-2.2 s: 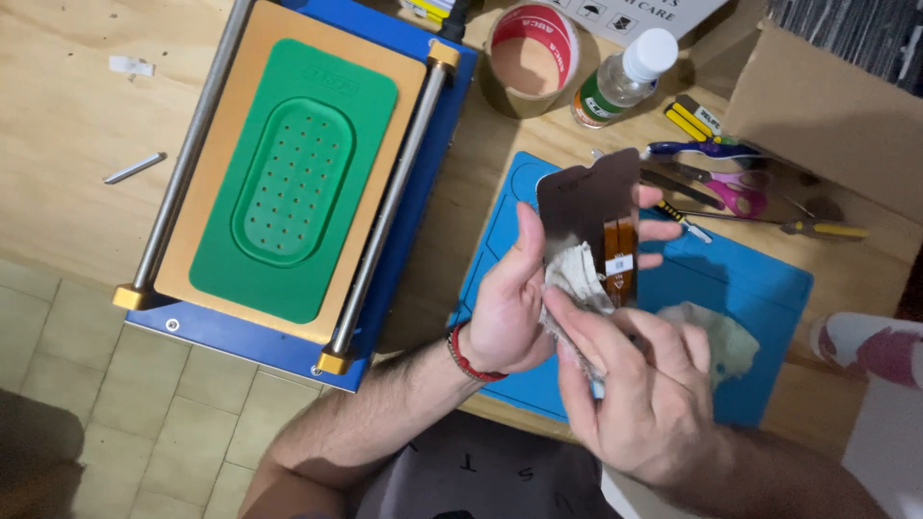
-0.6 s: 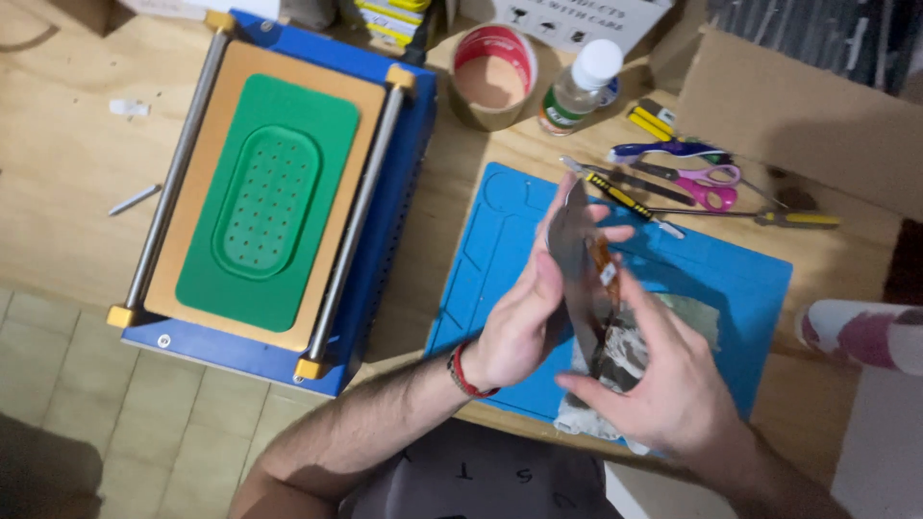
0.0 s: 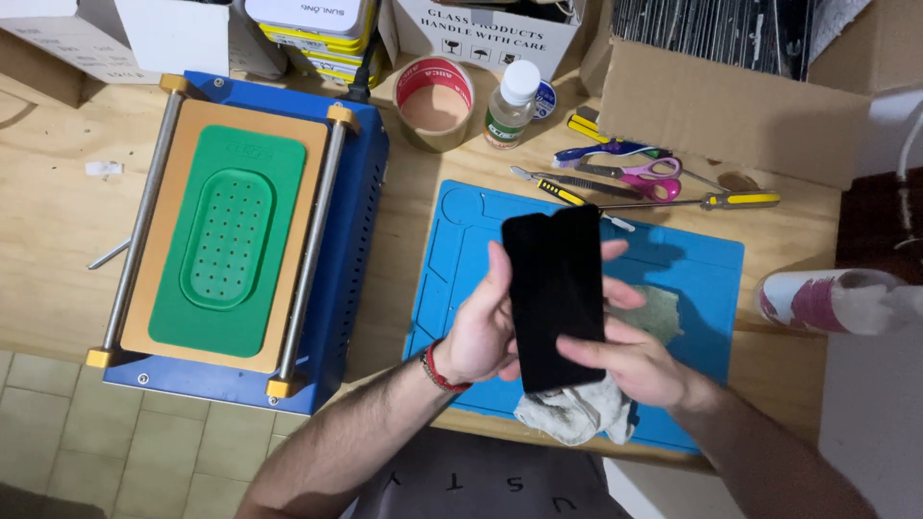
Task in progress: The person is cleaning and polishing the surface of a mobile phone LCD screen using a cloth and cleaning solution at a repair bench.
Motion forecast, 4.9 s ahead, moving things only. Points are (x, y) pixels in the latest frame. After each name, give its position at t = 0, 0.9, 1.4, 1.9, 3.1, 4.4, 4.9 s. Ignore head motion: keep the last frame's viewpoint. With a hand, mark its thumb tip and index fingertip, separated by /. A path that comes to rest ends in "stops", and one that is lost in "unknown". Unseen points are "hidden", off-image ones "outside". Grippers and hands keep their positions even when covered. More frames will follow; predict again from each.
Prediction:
black phone LCD screen: (557, 298) (535, 281) (523, 280) (535, 284) (567, 304) (543, 274) (556, 284)
stained white cloth: (591, 396) (624, 340) (652, 314) (647, 309) (615, 299) (614, 311) (608, 320)
left hand: (486, 240)/(602, 273) (461, 244)/(596, 241) (450, 230)/(575, 215) (469, 231)/(586, 224) (540, 282)/(618, 272) (493, 247)/(560, 227) (501, 285)/(581, 316)
right hand: (576, 340)/(550, 315) (656, 240)/(633, 257) (743, 299)/(749, 232) (744, 262)/(743, 230) (542, 460)/(563, 359) (496, 484)/(475, 370) (496, 500)/(479, 386)

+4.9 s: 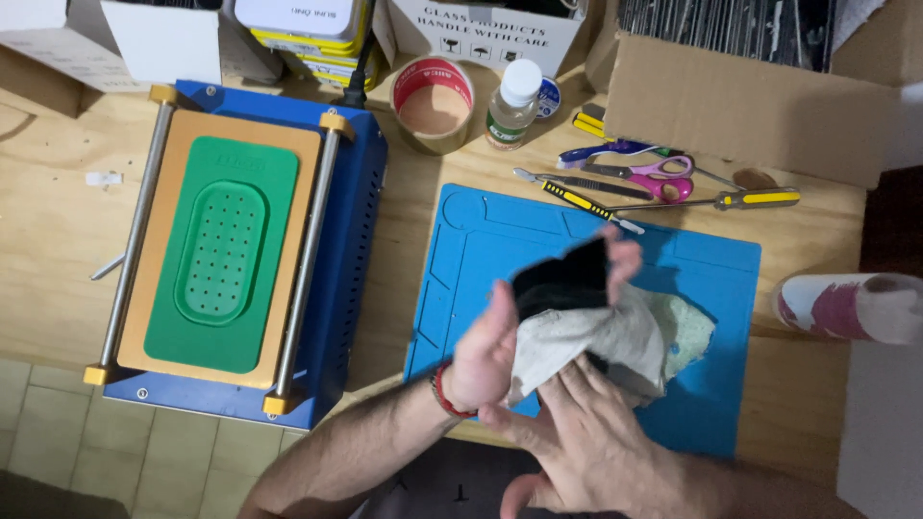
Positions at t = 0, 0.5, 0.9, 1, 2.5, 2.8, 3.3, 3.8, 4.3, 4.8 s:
black phone LCD screen: (560, 291) (563, 347) (560, 315) (562, 331) (517, 269) (520, 278) (540, 296) (555, 328) (564, 322) (571, 353)
stained white cloth: (613, 334) (638, 310) (629, 315) (636, 313) (598, 294) (607, 296) (618, 281) (619, 280) (612, 252) (628, 236)
left hand: (503, 292)/(586, 325) (511, 318)/(623, 295) (512, 325)/(610, 288) (526, 333)/(625, 282) (428, 239)/(549, 192) (438, 243)/(559, 208) (467, 268)/(567, 278) (522, 295)/(608, 285) (535, 292)/(609, 268) (519, 258)/(631, 259)
right hand: (498, 515)/(480, 399) (536, 488)/(555, 359) (523, 485)/(536, 366) (535, 482)/(562, 366) (514, 477)/(520, 348) (520, 483)/(535, 342) (520, 485)/(524, 334) (535, 488)/(532, 345) (547, 476)/(543, 318) (687, 253)/(690, 203)

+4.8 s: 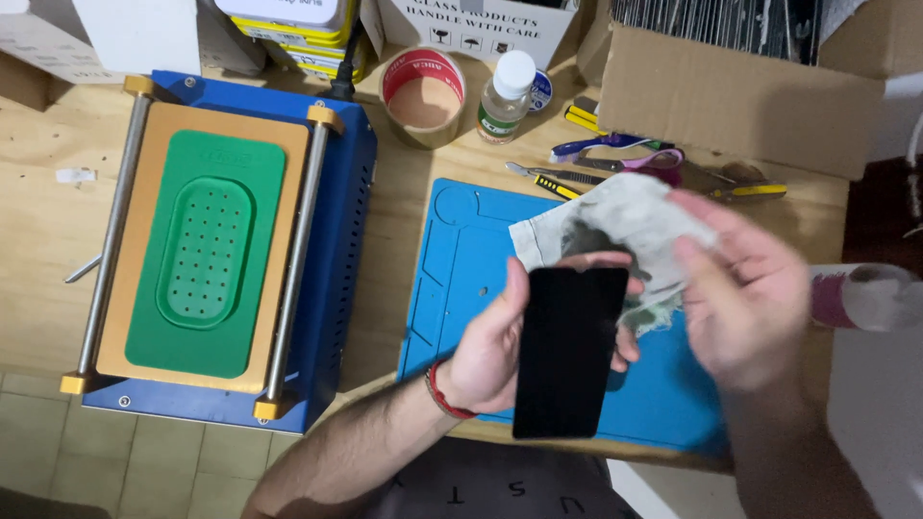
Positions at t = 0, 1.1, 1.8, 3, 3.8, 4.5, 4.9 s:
black phone LCD screen: (568, 352) (510, 255) (542, 277) (518, 258) (503, 261) (499, 263) (504, 268)
stained white cloth: (623, 234) (695, 254) (621, 262) (599, 290) (615, 280) (627, 289) (604, 327)
left hand: (515, 257)/(627, 257) (437, 237)/(572, 225) (493, 275)/(580, 248) (465, 272)/(566, 251) (428, 232)/(545, 191) (420, 234)/(549, 198) (425, 236)/(550, 202)
right hand: (682, 250)/(684, 200) (851, 307)/(851, 299) (541, 475)/(535, 349) (529, 487)/(505, 379) (575, 320)/(566, 259) (674, 246)/(657, 247) (591, 342)/(590, 340)

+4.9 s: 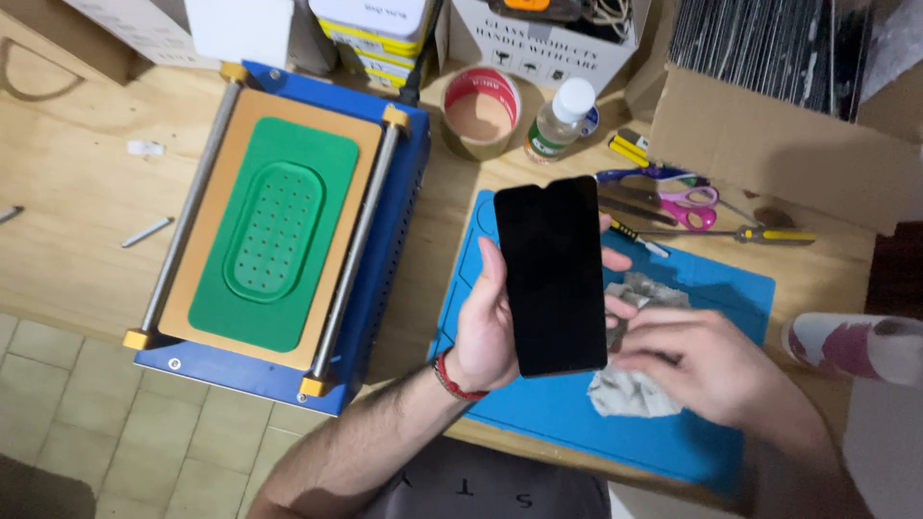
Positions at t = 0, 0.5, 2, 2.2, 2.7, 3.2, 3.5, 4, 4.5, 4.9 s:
black phone LCD screen: (554, 277) (568, 287) (568, 287) (567, 299) (553, 288) stops
stained white cloth: (637, 346) (671, 339) stops
spray bottle with pink and white label: (858, 346) (858, 346) (807, 440) (810, 440) (779, 482) (694, 460) (689, 449) (694, 450) (903, 330) (847, 329)
left hand: (484, 238)/(602, 220) (578, 270)/(613, 244) (568, 317)/(620, 261) (548, 353)/(620, 268) (499, 249)/(594, 229) (508, 244)/(591, 227) (511, 246)/(591, 228) (513, 245)/(592, 234) (511, 247)/(593, 249) (513, 247)/(596, 251)
right hand: (620, 360)/(619, 359) (703, 339)/(724, 302) (878, 417)/(896, 374) (888, 431)/(861, 396) (850, 449)/(788, 399) (688, 419)/(658, 411) (685, 417)/(659, 384) (695, 417)/(669, 400) outside (767, 377)/(782, 378)

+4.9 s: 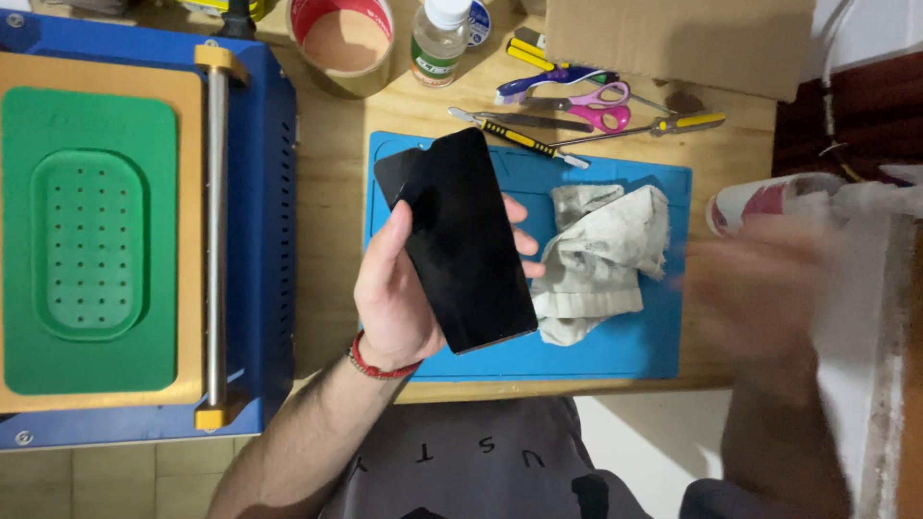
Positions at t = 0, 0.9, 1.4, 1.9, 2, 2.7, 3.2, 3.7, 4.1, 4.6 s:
black phone LCD screen: (460, 242) (464, 239) (406, 218) (420, 231) (450, 227) (413, 217) (389, 211) (419, 212) (427, 223) (454, 233)
stained white cloth: (598, 257) (591, 219) (514, 221) (501, 187) (496, 188) (509, 193) (493, 177) (486, 176) (486, 207) (497, 204)
left hand: (405, 206)/(501, 188) (396, 205)/(485, 170) (322, 210)/(453, 144) (324, 201)/(449, 147) (348, 189)/(454, 135) (314, 198)/(447, 141) (287, 208)/(403, 132) (316, 212)/(428, 138) (329, 205)/(471, 150) (363, 212)/(486, 149)
right hand: (693, 275)/(706, 275) (598, 247)/(620, 231) (459, 445)/(475, 267) (463, 404)/(474, 220) (488, 362)/(496, 193) (466, 420)/(482, 257) (466, 416)/(474, 251) (466, 417)/(461, 249) (465, 405)/(477, 221) (464, 415)/(467, 226)

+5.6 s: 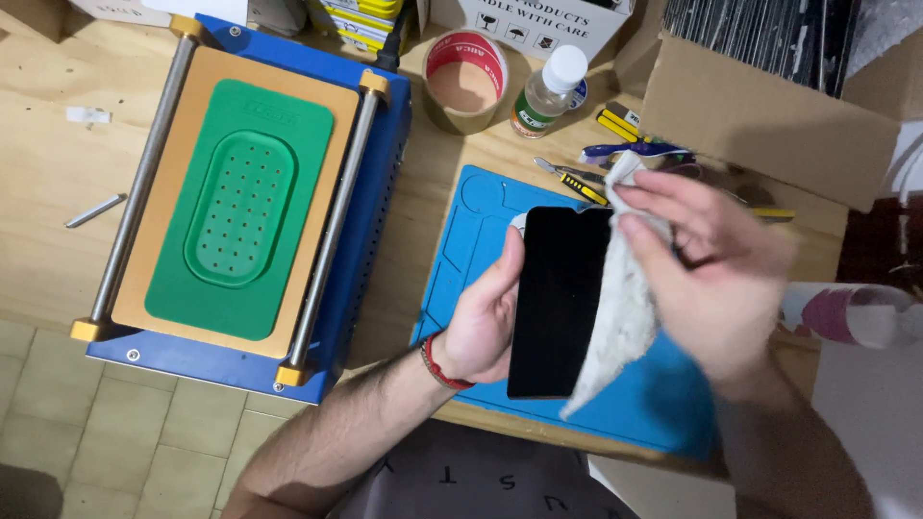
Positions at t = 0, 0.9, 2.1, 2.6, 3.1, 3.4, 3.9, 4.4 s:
black phone LCD screen: (562, 303) (501, 243) (490, 220) (518, 231) (523, 234) (505, 210) (482, 203) (477, 199)
stained white cloth: (623, 296) (619, 273) (644, 275) (639, 274) (663, 255) (577, 262) (568, 245) (551, 265)
left hand: (509, 234)/(594, 236) (410, 208)/(526, 152) (416, 219)/(551, 186) (430, 227)/(595, 223) (445, 227)/(602, 233) (440, 221)/(573, 203) (419, 209)/(561, 181) (412, 207)/(548, 176)
right hand: (622, 224)/(638, 183) (563, 339)/(580, 255) (722, 238)/(734, 174) (686, 211)/(697, 177) (688, 226)/(726, 245) (545, 351)/(527, 319) (507, 415)/(530, 275) (496, 428)/(512, 286)

